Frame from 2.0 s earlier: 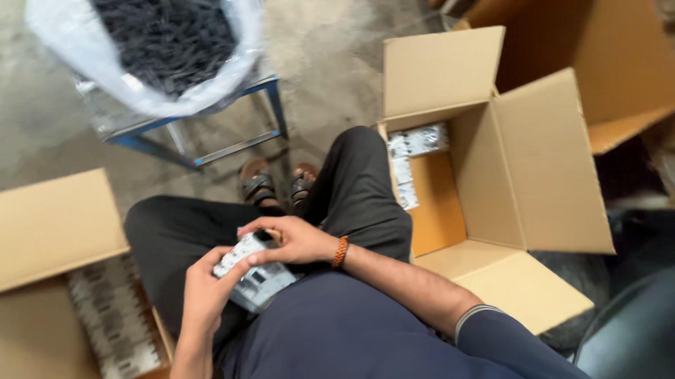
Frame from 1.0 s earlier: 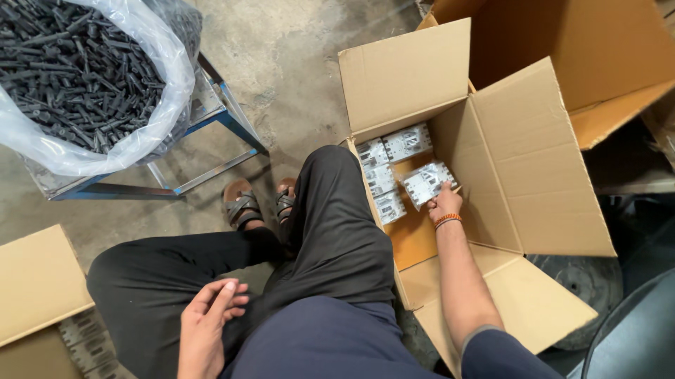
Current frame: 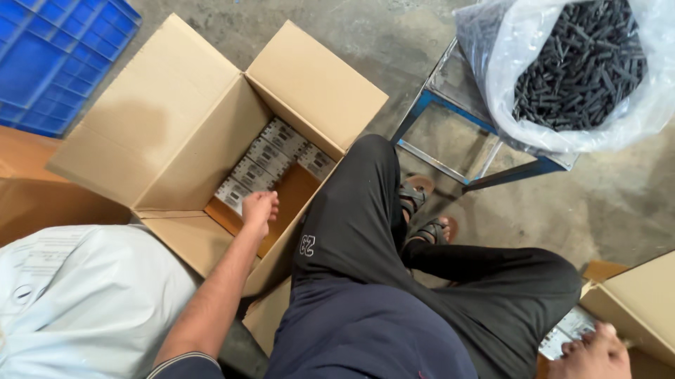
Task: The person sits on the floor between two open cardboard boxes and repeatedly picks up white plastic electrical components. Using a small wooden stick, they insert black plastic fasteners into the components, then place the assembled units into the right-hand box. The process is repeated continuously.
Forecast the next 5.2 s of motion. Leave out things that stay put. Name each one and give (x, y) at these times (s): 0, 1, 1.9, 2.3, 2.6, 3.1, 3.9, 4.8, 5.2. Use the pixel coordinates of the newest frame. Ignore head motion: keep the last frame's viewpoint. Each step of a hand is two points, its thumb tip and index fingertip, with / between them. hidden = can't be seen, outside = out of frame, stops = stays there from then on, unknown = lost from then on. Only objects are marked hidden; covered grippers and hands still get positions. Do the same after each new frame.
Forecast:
white breaker housing in clear wrap: (316, 162) (298, 157) (435, 263) (460, 217) (431, 223) (431, 233) (441, 247) (427, 225) (380, 207)
small wooden-handled tool: (620, 344) (582, 281) (493, 288) (473, 260) (535, 288) (526, 282) (513, 275) (487, 256) (489, 232)
left hand: (277, 190)/(276, 193) (296, 158)/(294, 153) (390, 207)/(378, 192) (425, 238)/(433, 213) (400, 215)/(410, 199) (401, 203)/(405, 205) (406, 200)/(407, 209) (405, 224)/(423, 197) (369, 193)/(396, 192)
right hand: (610, 322)/(596, 325) (559, 263)/(561, 281) (457, 285)/(451, 277) (452, 260)/(451, 249) (498, 270)/(501, 246) (511, 285)/(492, 273) (473, 272)/(469, 262) (459, 253)/(456, 255) (462, 230)/(461, 220)

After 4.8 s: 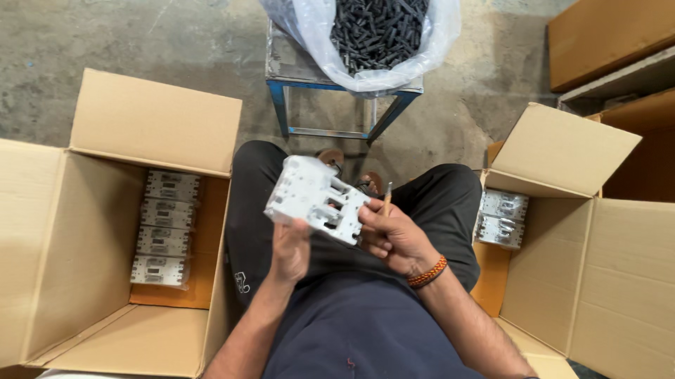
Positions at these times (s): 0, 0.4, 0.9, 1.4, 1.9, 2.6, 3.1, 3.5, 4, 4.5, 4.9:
white breaker housing in clear wrap: (320, 201) (273, 206) (262, 207) (281, 203) (296, 209) (289, 207) (315, 217) (304, 222) (324, 199) (345, 196) (351, 201)
small wooden-handled tool: (387, 200) (379, 179) (365, 22) (412, 139) (348, 236) (348, 227) (352, 225) (355, 239) (389, 217) (394, 234) (397, 232)
black plastic fastener: hidden hidden hidden (358, 150) (328, 220) (324, 216) hidden hidden hidden hidden hidden
left hand: (293, 214)/(307, 176) (255, 198)/(287, 182) (244, 200)/(281, 181) (279, 198)/(302, 183) (307, 207)/(315, 187) (304, 211)/(300, 183) (339, 233)/(328, 203) (328, 232)/(320, 198) (314, 191)/(309, 171) (336, 193)/(303, 165) (320, 190)/(317, 179)
right hand: (363, 210)/(363, 213) (356, 188)/(353, 179) (354, 31)/(365, 24) (373, 151)/(372, 144) (339, 232)/(333, 220) (354, 239)/(349, 221) (362, 242)/(356, 223) (363, 233)/(357, 249) (363, 226)/(364, 214) (363, 235)/(377, 215) (372, 226)/(386, 212)

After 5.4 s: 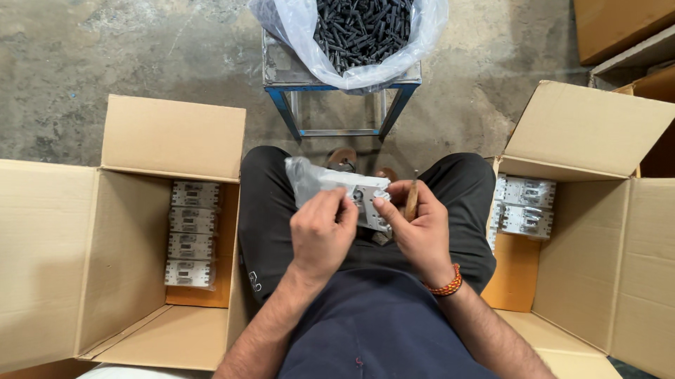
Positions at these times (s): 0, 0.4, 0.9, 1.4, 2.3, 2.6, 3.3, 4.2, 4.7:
white breaker housing in clear wrap: (353, 200) (362, 210) (369, 215) (364, 213) (334, 243) (477, 210) (509, 237) hidden hidden
white breaker housing in clear wrap: (189, 273) (189, 273) (189, 273) (189, 273) (189, 273) (189, 273) (189, 273) (189, 273) (174, 268)
small wooden-handled tool: (411, 198) (415, 200) (419, 210) (397, 217) (356, 221) hidden hidden (479, 173) (470, 160)
left hand: (346, 197)/(343, 191) (349, 200)/(352, 198) (338, 206)/(338, 204) (351, 222)/(355, 216) (314, 216)/(326, 217) (357, 235)/(358, 228) (313, 230)/(313, 223) (179, 259)/(186, 278) (167, 255)/(170, 260)
right hand: (378, 200)/(383, 190) (388, 208)/(390, 193) (398, 208)/(394, 197) (375, 230)/(368, 203) (345, 234)/(348, 222) (505, 209)/(495, 210) (522, 234)/(517, 232) (473, 177)/(468, 175) (459, 156)/(455, 163)

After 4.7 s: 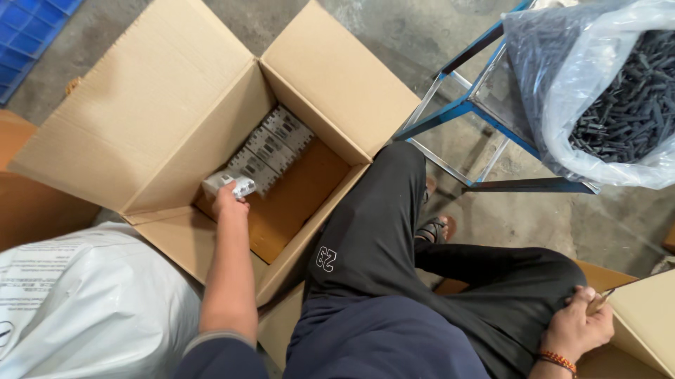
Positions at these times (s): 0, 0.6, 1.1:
white breaker housing in clear wrap: (229, 187) (435, 288) (472, 311)
small wooden-handled tool: (598, 302) (505, 290) (569, 371)
left hand: (237, 174)/(234, 180) (418, 310)/(439, 293) (470, 304)/(470, 289)
right hand: (589, 291)/(576, 291) (519, 287)/(483, 276) (555, 346)/(552, 335)

